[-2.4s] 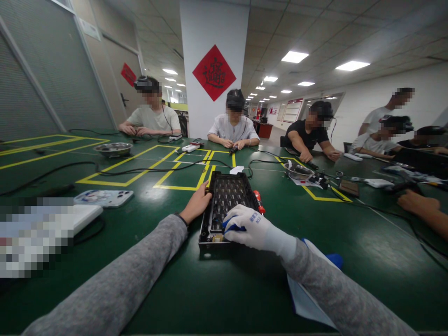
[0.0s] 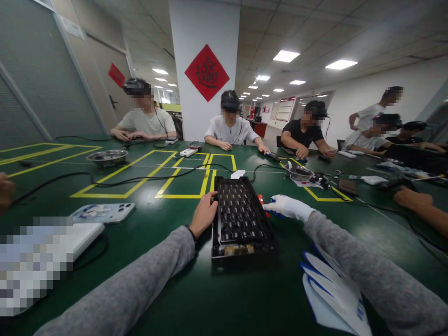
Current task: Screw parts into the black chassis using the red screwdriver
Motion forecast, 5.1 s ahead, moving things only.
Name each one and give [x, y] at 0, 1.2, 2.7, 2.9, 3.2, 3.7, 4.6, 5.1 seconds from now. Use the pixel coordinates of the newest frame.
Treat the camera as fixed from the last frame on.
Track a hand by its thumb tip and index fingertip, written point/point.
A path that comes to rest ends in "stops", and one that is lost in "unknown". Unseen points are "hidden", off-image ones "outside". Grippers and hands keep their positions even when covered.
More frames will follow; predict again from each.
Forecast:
left hand: [215, 202]/[218, 194] [215, 212]/[221, 205] [233, 219]/[233, 217] [232, 219]/[234, 217] [231, 214]/[233, 214] [229, 212]/[231, 213] [229, 214]/[231, 216] [229, 215]/[225, 218]
right hand: [263, 208]/[272, 205] [269, 197]/[265, 197] unknown

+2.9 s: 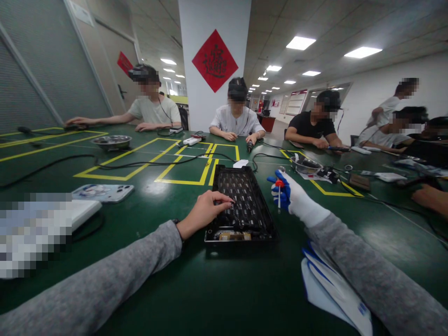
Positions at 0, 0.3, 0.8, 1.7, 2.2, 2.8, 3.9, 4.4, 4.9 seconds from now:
small metal screw: [232, 203] [230, 197] [228, 199] [226, 196] [224, 195] [224, 194] [226, 198] hidden hidden
left hand: [230, 205]/[232, 203] [229, 199]/[231, 199] [226, 196]/[229, 199] [226, 198]/[228, 200] [226, 198]/[222, 202] [226, 199]/[225, 202] [225, 200]/[225, 203] [210, 211]/[213, 224] [209, 213]/[214, 230]

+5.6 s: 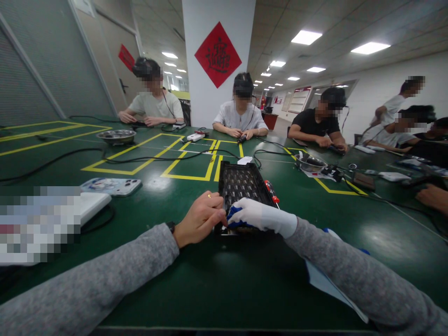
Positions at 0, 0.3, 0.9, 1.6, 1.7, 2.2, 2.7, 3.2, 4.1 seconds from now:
red and black screwdriver: [274, 196] [274, 196] [274, 196] [274, 196] [274, 196] [274, 196] [282, 168] [246, 175] hidden
left hand: [224, 212]/[227, 227] [226, 213]/[228, 228] [227, 211]/[230, 225] [229, 212]/[231, 225] [229, 212]/[230, 225] [227, 210]/[236, 219] [229, 203]/[237, 205] [233, 208]/[232, 213] [234, 214]/[231, 218]
right hand: [239, 222]/[231, 232] [238, 222]/[231, 229] [244, 219]/[233, 216] [240, 216]/[234, 213] [240, 216]/[234, 214] [266, 178]/[272, 177] [274, 164]/[276, 173] [248, 169]/[239, 168] unknown

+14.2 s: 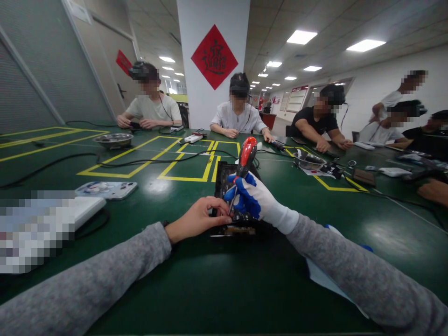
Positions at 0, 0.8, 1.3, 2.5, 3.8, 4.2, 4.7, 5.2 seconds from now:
red and black screwdriver: [240, 175] [241, 174] [237, 176] [239, 176] [256, 175] [258, 175] stops
left hand: [232, 221]/[228, 220] [233, 220]/[229, 220] [233, 219]/[231, 219] [233, 221]/[229, 219] [218, 196]/[217, 202] [222, 200]/[223, 195] [220, 197]/[221, 202] [216, 197]/[218, 202]
right hand: [237, 178]/[231, 179] [238, 177]/[233, 179] [237, 176]/[231, 178] [240, 176]/[227, 176] [249, 170]/[244, 174] stops

